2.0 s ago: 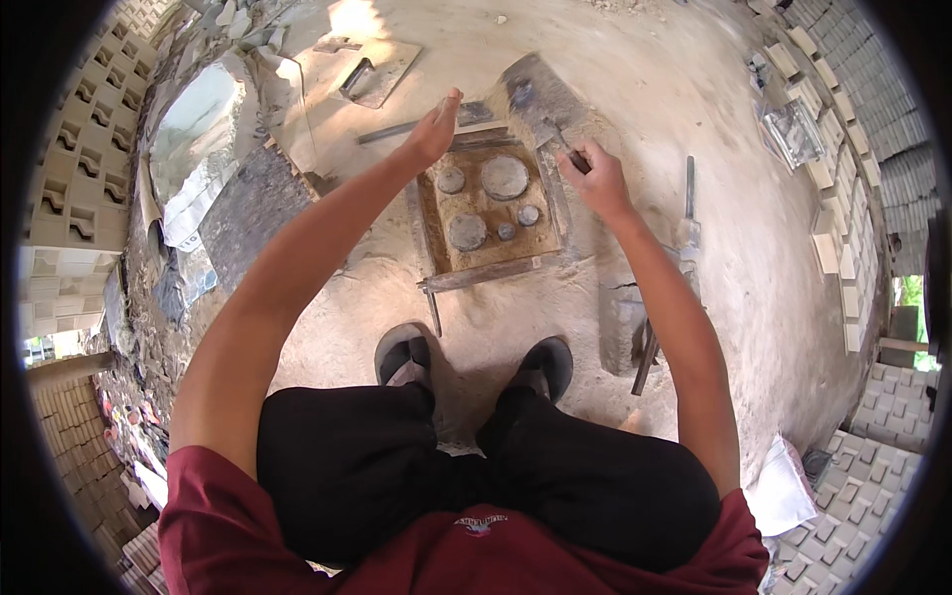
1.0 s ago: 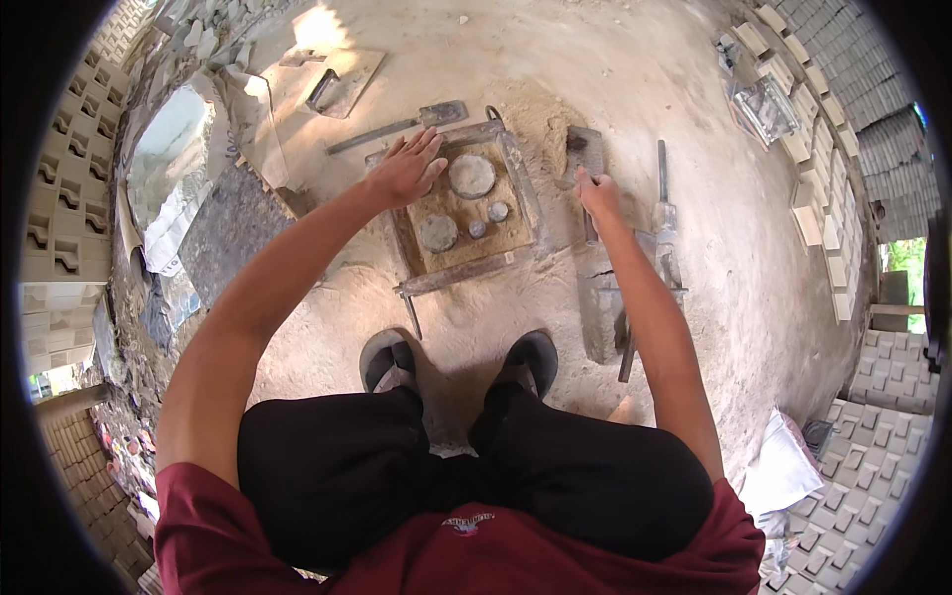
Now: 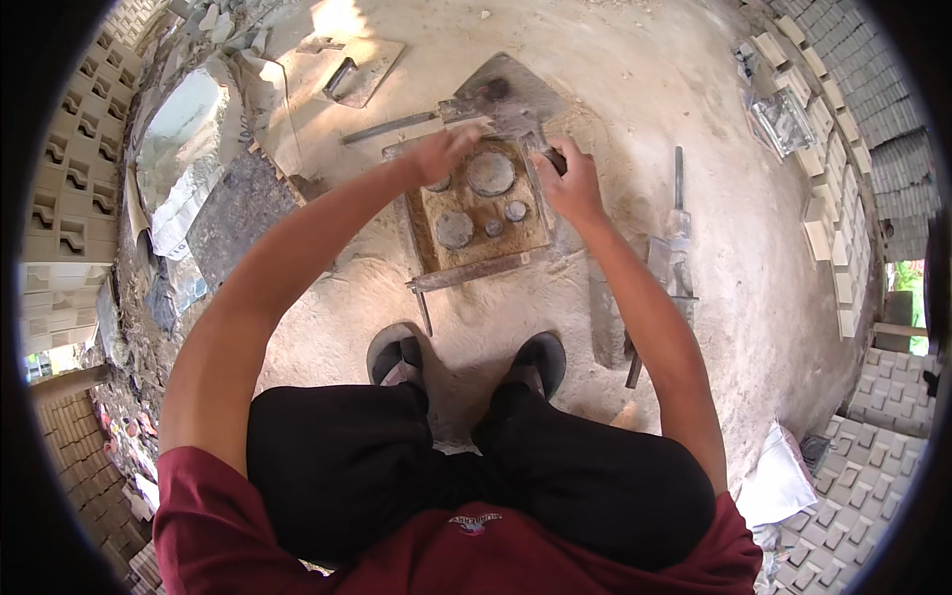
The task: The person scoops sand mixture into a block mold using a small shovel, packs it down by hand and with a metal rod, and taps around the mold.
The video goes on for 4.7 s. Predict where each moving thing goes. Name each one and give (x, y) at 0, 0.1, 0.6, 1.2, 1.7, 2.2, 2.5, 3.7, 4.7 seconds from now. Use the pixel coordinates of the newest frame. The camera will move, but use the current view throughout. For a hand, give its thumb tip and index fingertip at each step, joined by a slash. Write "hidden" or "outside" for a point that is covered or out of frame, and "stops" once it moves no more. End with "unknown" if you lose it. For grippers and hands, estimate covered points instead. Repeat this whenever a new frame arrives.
small flat-bladed shovel with dark handle: (519, 112) (548, 106) (609, 145) (585, 164) (579, 155) (538, 197) (500, 213) (594, 218) (580, 172)
left hand: (471, 132)/(464, 125) (481, 165)/(479, 136) (496, 165)/(504, 130) (468, 148)/(471, 125) (448, 155)/(452, 125) (463, 227)/(469, 173) (438, 240)/(450, 175) (448, 222)/(466, 182) (410, 130)/(414, 120)
right hand: (533, 153)/(547, 149) (550, 152)/(563, 150) (600, 159)/(613, 169) (578, 165)/(580, 181) (599, 174)/(601, 186) (570, 244)/(580, 241) (538, 264)/(548, 248) (596, 222)/(612, 238) (582, 197)/(586, 214)

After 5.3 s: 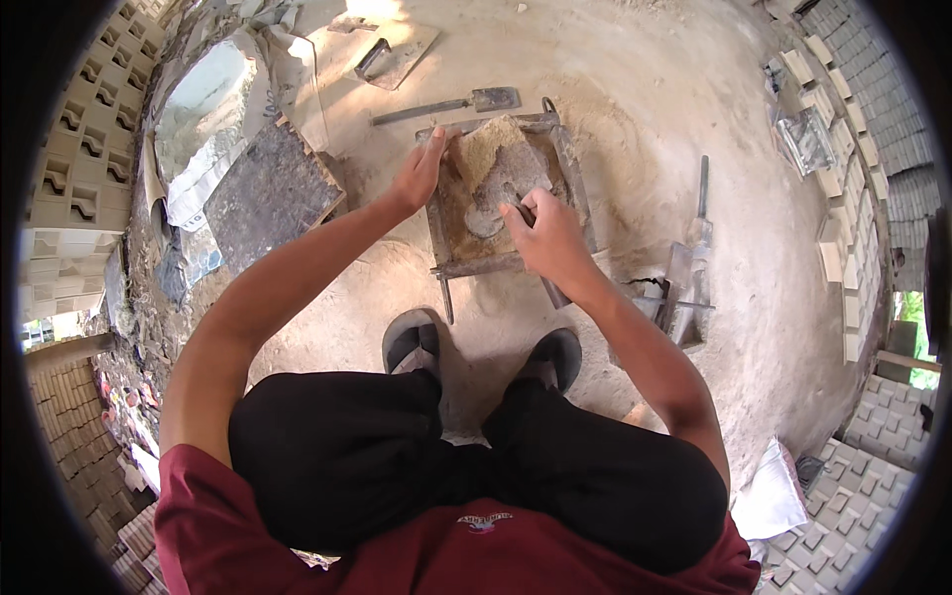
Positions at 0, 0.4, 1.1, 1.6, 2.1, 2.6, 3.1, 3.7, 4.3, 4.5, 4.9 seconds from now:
small flat-bladed shovel with dark handle: (504, 181) (508, 181) (537, 192) (576, 193) (643, 170) (651, 159) (656, 147) stops
metal tamping rod with flat head: (451, 104) (451, 104) (451, 104) (451, 104) (451, 104) (451, 104) (440, 112) (472, 79) (648, 126) (641, 141) (632, 141)
left hand: (442, 130)/(463, 132) (446, 136)/(457, 143) (480, 172)/(479, 144) (505, 204)/(507, 157) (530, 157)/(542, 112) (510, 138)/(515, 102) (407, 122)/(405, 111) (455, 79)/(438, 75) (495, 84)/(479, 62) (474, 188)/(463, 143) (479, 185)/(473, 139)
right hand: (507, 211)/(526, 220) (504, 216)/(529, 223) (553, 224)/(573, 233) (571, 247)/(593, 245) (641, 188)/(644, 206) (625, 181)/(638, 178) (573, 104)/(574, 74) (492, 86)/(505, 52) (627, 80)/(628, 131) (631, 99)/(634, 146) (617, 105)/(621, 151)

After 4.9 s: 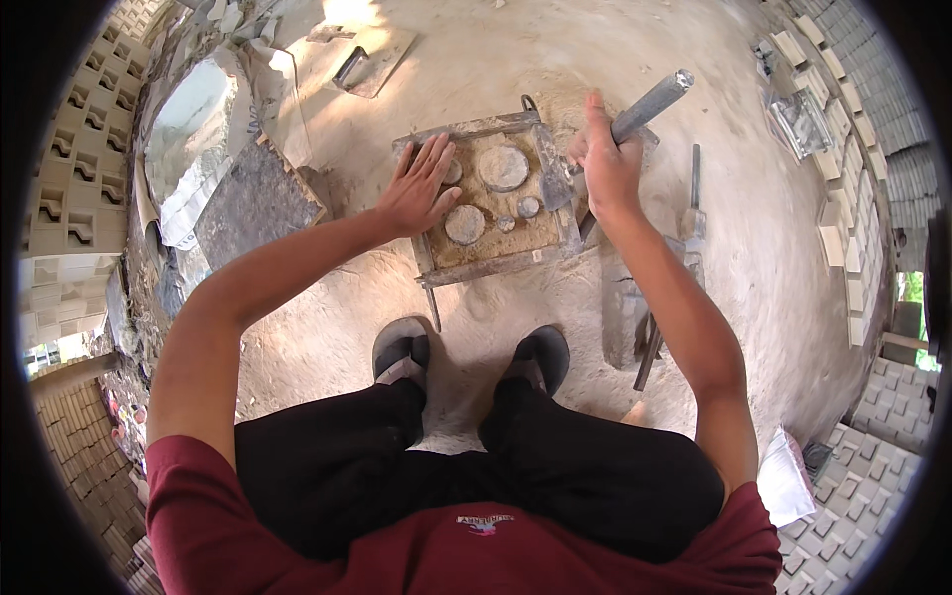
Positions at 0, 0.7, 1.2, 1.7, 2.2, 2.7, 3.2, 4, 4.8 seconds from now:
metal tamping rod with flat head: (607, 137) (596, 121) (586, 94) (585, 90) (591, 123) (619, 182) (617, 208) (596, 169) (599, 120)
left hand: (459, 190)/(451, 143) (492, 181)/(483, 127) (490, 174)/(483, 124) (489, 177)/(484, 126) (487, 168)/(485, 124) (462, 163)/(461, 127) (456, 167)/(459, 126) (462, 167)/(462, 127) (499, 169)/(486, 137)
right hand: (591, 99)/(598, 147) (599, 77)/(595, 132) (585, 58)/(580, 108) (571, 49)/(566, 101) (586, 80)/(578, 133) (618, 144)/(607, 194) (616, 168)/(599, 209) (578, 110)/(576, 168) (592, 70)/(589, 118)

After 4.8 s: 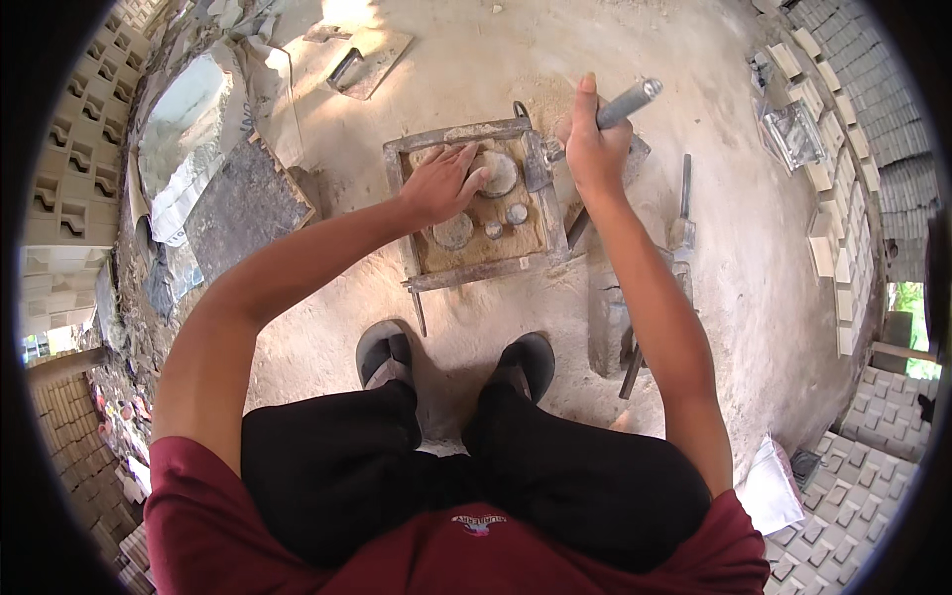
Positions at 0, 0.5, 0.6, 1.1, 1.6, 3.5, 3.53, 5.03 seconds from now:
metal tamping rod with flat head: (591, 128) (579, 120) (581, 119) (563, 95) (584, 107) (596, 138) (600, 149) (605, 212)
left hand: (488, 174)/(476, 142) (510, 109)/(516, 122) (499, 100)/(508, 110) (461, 148)/(450, 122) (460, 148)/(453, 119) (482, 182)/(488, 139) (487, 189)/(495, 146) unknown
right hand: (585, 78)/(580, 126) (592, 68)/(580, 120) (575, 76)/(564, 126) (546, 46)/(544, 96) (566, 50)/(556, 102) (592, 99)/(580, 153) (587, 111)/(578, 163) (615, 159)/(589, 201)

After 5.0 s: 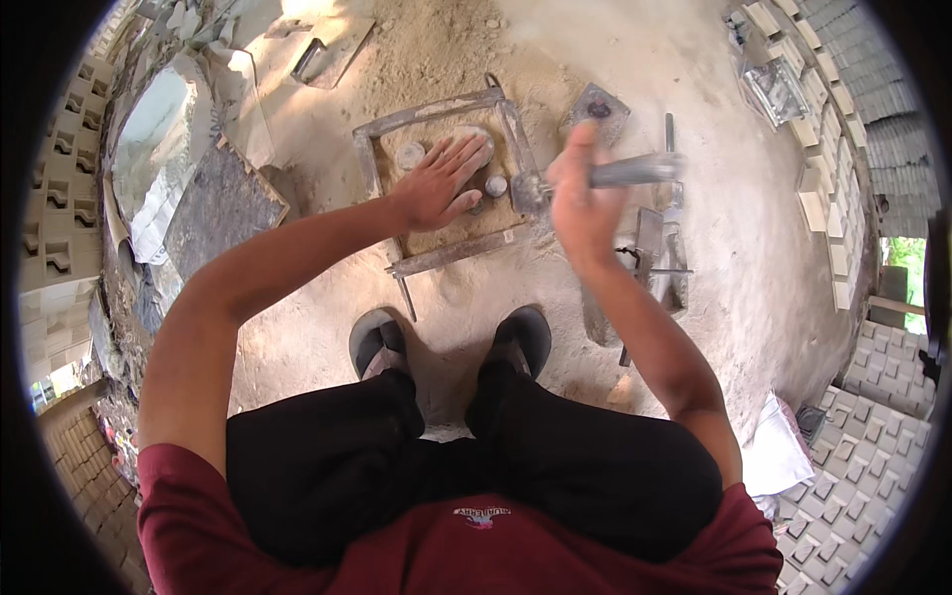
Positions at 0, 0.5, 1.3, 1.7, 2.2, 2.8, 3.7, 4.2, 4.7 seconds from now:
metal tamping rod with flat head: (586, 177) (580, 185) (553, 95) (552, 96) (582, 127) (599, 174) (583, 175) stops
right hand: (591, 122)/(568, 167) (578, 131)/(561, 178) (536, 46)/(535, 102) (527, 56)/(525, 104) (568, 83)/(555, 133) (600, 125)/(578, 175) (542, 153)/(557, 195) (542, 151)/(555, 192) (552, 146)/(567, 191)

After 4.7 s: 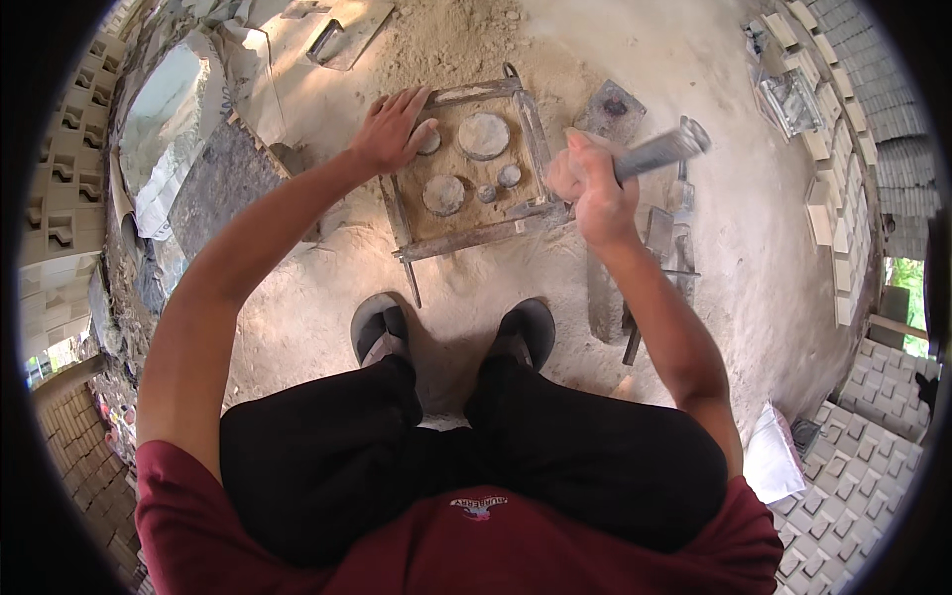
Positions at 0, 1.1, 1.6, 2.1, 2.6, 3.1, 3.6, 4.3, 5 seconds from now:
metal tamping rod with flat head: (604, 173) (544, 164) (453, 126) (463, 173) (481, 188) (466, 199) (454, 190) (557, 215) (506, 194)
left hand: (433, 125)/(425, 87) (433, 126)/(425, 90) (435, 121)/(430, 95) (371, 101)/(392, 109) (368, 103)/(381, 118) (379, 104)/(392, 123) (357, 102)/(384, 109) (366, 103)/(382, 119) (367, 107)/(384, 128)
right hand: (572, 137)/(583, 183) (515, 131)/(526, 185) (407, 89)/(436, 149) (454, 121)/(454, 173) (466, 141)/(472, 191) (437, 158)/(434, 201) (421, 155)/(430, 208) (605, 155)/(599, 210) (470, 155)/(482, 199)

